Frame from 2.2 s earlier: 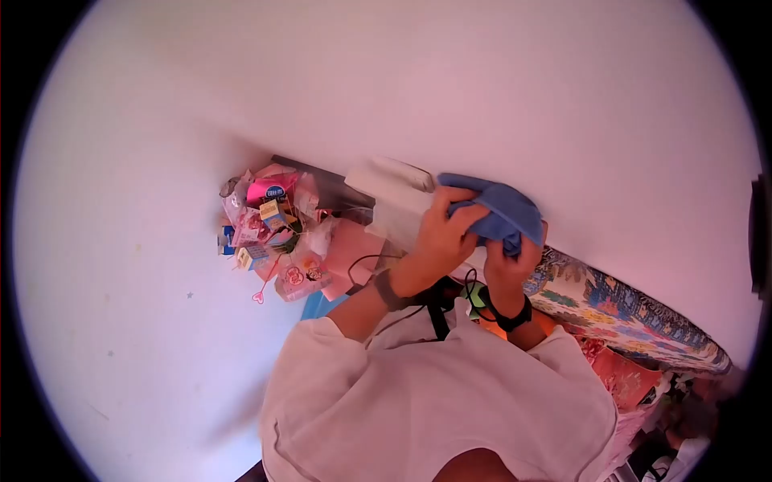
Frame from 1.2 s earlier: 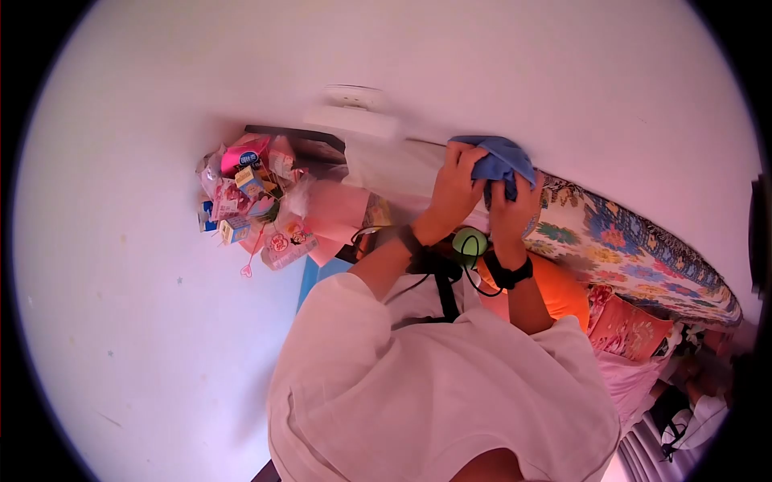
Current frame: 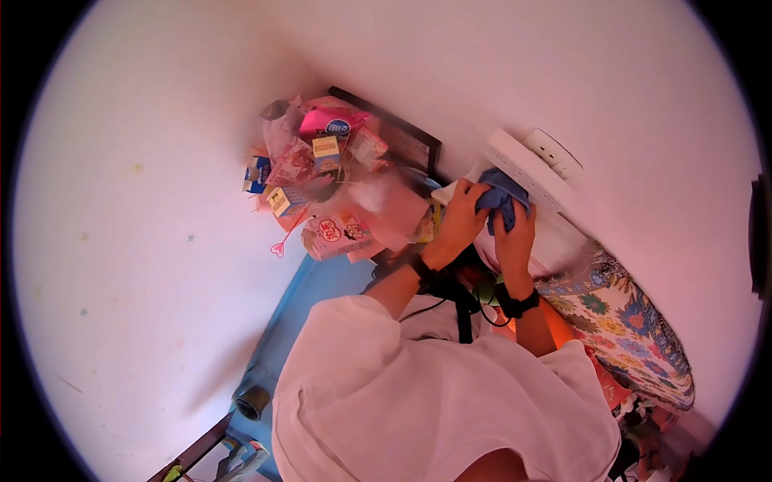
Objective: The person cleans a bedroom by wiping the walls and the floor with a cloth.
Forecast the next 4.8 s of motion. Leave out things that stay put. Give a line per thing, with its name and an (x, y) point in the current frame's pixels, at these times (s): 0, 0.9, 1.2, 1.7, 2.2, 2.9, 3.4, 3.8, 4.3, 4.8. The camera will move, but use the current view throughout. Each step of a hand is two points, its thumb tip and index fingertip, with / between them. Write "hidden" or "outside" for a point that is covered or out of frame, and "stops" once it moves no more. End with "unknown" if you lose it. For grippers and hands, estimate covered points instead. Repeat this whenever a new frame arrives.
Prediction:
blue cleaning cloth: (501, 195) (389, 66) (332, 13) (463, 33) (456, 95) (493, 229) (398, 256) (233, 275) (140, 298) (136, 311)
left hand: (486, 206)/(488, 187) (377, 77)/(367, 61) (336, 30)/(324, 19) (438, 42)/(430, 12) (424, 105)/(418, 67) (471, 241)/(468, 215) (384, 268)/(374, 244) (235, 281)/(220, 269) (149, 306)/(134, 304) (143, 320)/(132, 319)
right hand: (500, 210)/(512, 191) (388, 79)/(395, 61) (326, 24)/(323, 2) (464, 52)/(487, 33) (448, 130)/(475, 98) (496, 250)/(510, 227) (401, 273)/(409, 251) (241, 293)/(232, 275) (152, 309)/(138, 299) (144, 318)/(130, 308)

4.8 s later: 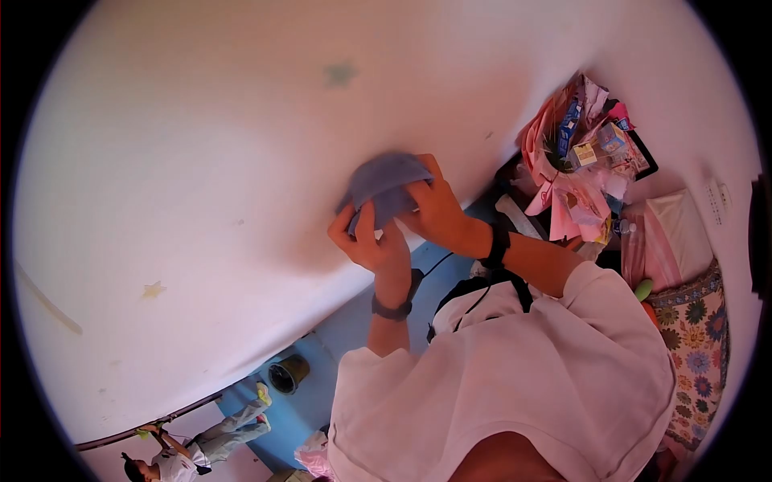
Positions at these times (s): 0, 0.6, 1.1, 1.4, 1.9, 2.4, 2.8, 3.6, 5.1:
blue cleaning cloth: (385, 187) (414, 113) (472, 165) (505, 216) (533, 295) (516, 309) (508, 286) (501, 269) (490, 243)
left hand: (376, 212)/(370, 197) (393, 149)/(386, 116) (464, 186)/(463, 161) (495, 227)/(496, 208) (524, 297)/(533, 284) (506, 309)/(517, 302) (496, 284)/(505, 280) (492, 271)/(497, 266) (484, 243)/(487, 239)
right hand: (392, 206)/(386, 174) (421, 146)/(424, 101) (473, 186)/(484, 158) (502, 233)/(515, 209) (524, 303)/(541, 293) (507, 314)/(520, 309) (500, 293)/(511, 287) (498, 278)/(504, 271) (487, 250)/(492, 244)

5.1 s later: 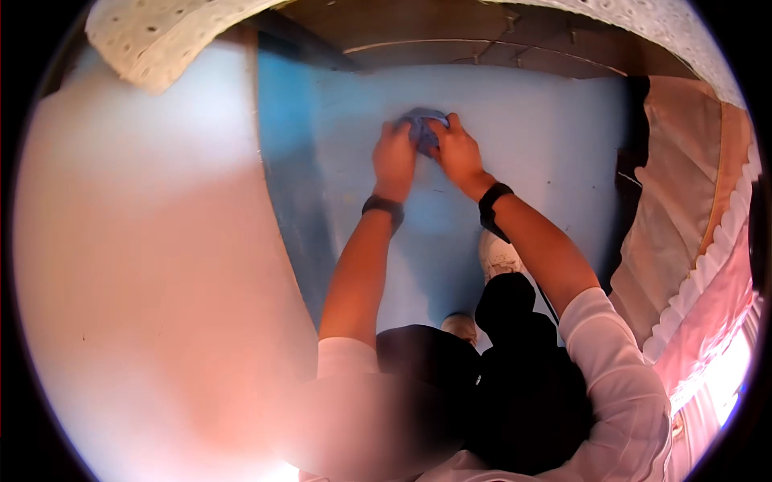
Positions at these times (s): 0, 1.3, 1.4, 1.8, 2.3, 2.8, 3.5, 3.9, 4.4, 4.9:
blue cleaning cloth: (423, 128) (412, 264) (411, 279) (405, 267) (427, 200) (515, 164) (494, 189) (439, 246) (440, 267) (443, 268)
left hand: (411, 140)/(408, 126) (409, 280)/(405, 271) (412, 293)/(407, 284) (402, 283)/(397, 277) (417, 213)/(412, 202) (499, 165)/(501, 157) (476, 191)/(480, 183) (434, 258)/(431, 247) (437, 282)/(435, 273) (441, 282)/(434, 271)
right hand: (436, 147)/(431, 124) (426, 273)/(419, 262) (423, 282)/(416, 274) (421, 270)/(415, 264) (443, 209)/(437, 198) (520, 180)/(523, 163) (494, 204)/(502, 186) (448, 254)/(441, 242) (453, 274)/(444, 267) (460, 278)/(445, 267)

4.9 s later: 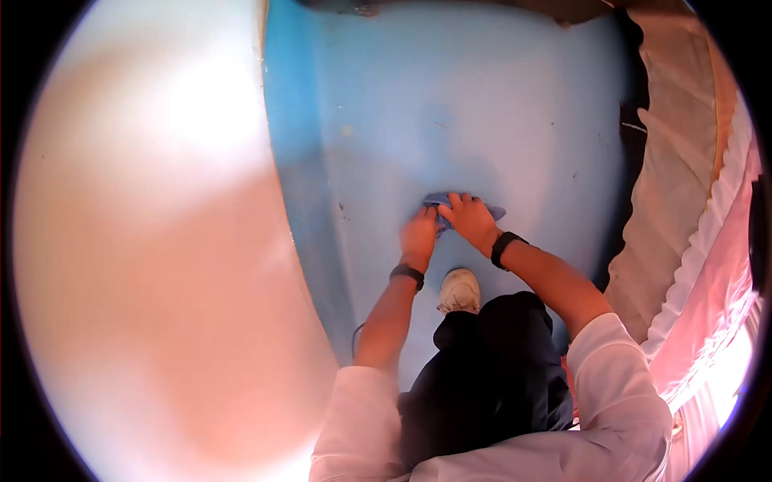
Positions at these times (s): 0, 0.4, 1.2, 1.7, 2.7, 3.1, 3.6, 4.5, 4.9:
blue cleaning cloth: (445, 208) (452, 210) (534, 270) (449, 219) (417, 246) (535, 219) (513, 269) (554, 285) (535, 283)
left hand: (443, 225)/(435, 213) (445, 220)/(438, 209) (523, 270)/(524, 267) (438, 231)/(433, 222) (420, 259)/(407, 253) (520, 226)/(519, 214) (499, 276)/(500, 265) (547, 278)/(548, 274) (522, 282)/(526, 274)
right hand: (464, 220)/(447, 206) (464, 216)/(460, 209) (533, 283)/(539, 265) (458, 231)/(453, 213) (425, 252)/(416, 246) (540, 233)/(542, 215) (520, 281)/(521, 266) (553, 292)/(563, 277) (535, 299)/(541, 283)

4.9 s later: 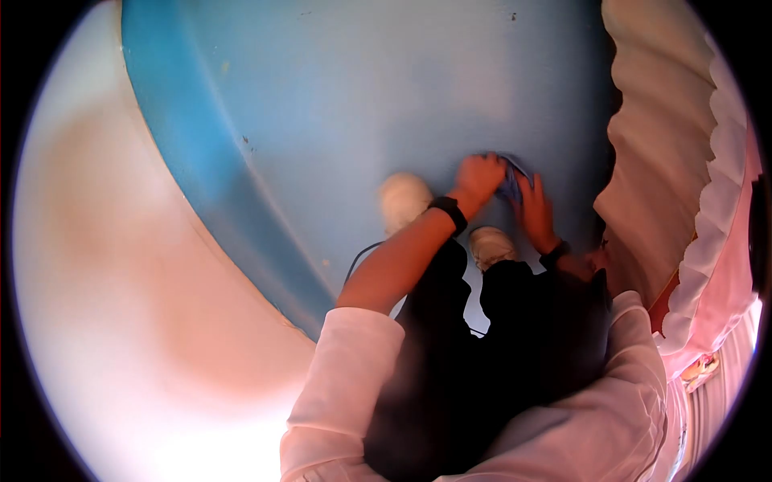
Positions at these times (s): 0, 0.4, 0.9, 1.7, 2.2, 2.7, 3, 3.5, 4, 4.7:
blue cleaning cloth: (509, 176) (388, 101) (329, 205) (356, 95) (450, 39) (506, 167) (491, 188) (454, 95) (498, 162) (434, 135)
left hand: (491, 176)/(494, 165) (378, 119)/(366, 106) (340, 220)/(323, 218) (359, 109)/(340, 99) (432, 46)/(418, 29) (484, 179)/(486, 168) (468, 201)/(468, 195) (426, 113)/(428, 104) (472, 170)/(473, 164) (417, 155)/(414, 150)
right hand: (515, 199)/(517, 173) (405, 117)/(388, 92) (329, 212)/(324, 209) (369, 93)/(354, 86) (462, 44)/(456, 16) (512, 189)/(509, 165) (499, 207)/(492, 190) (464, 119)/(456, 92) (498, 182)/(497, 156) (446, 155)/(435, 132)

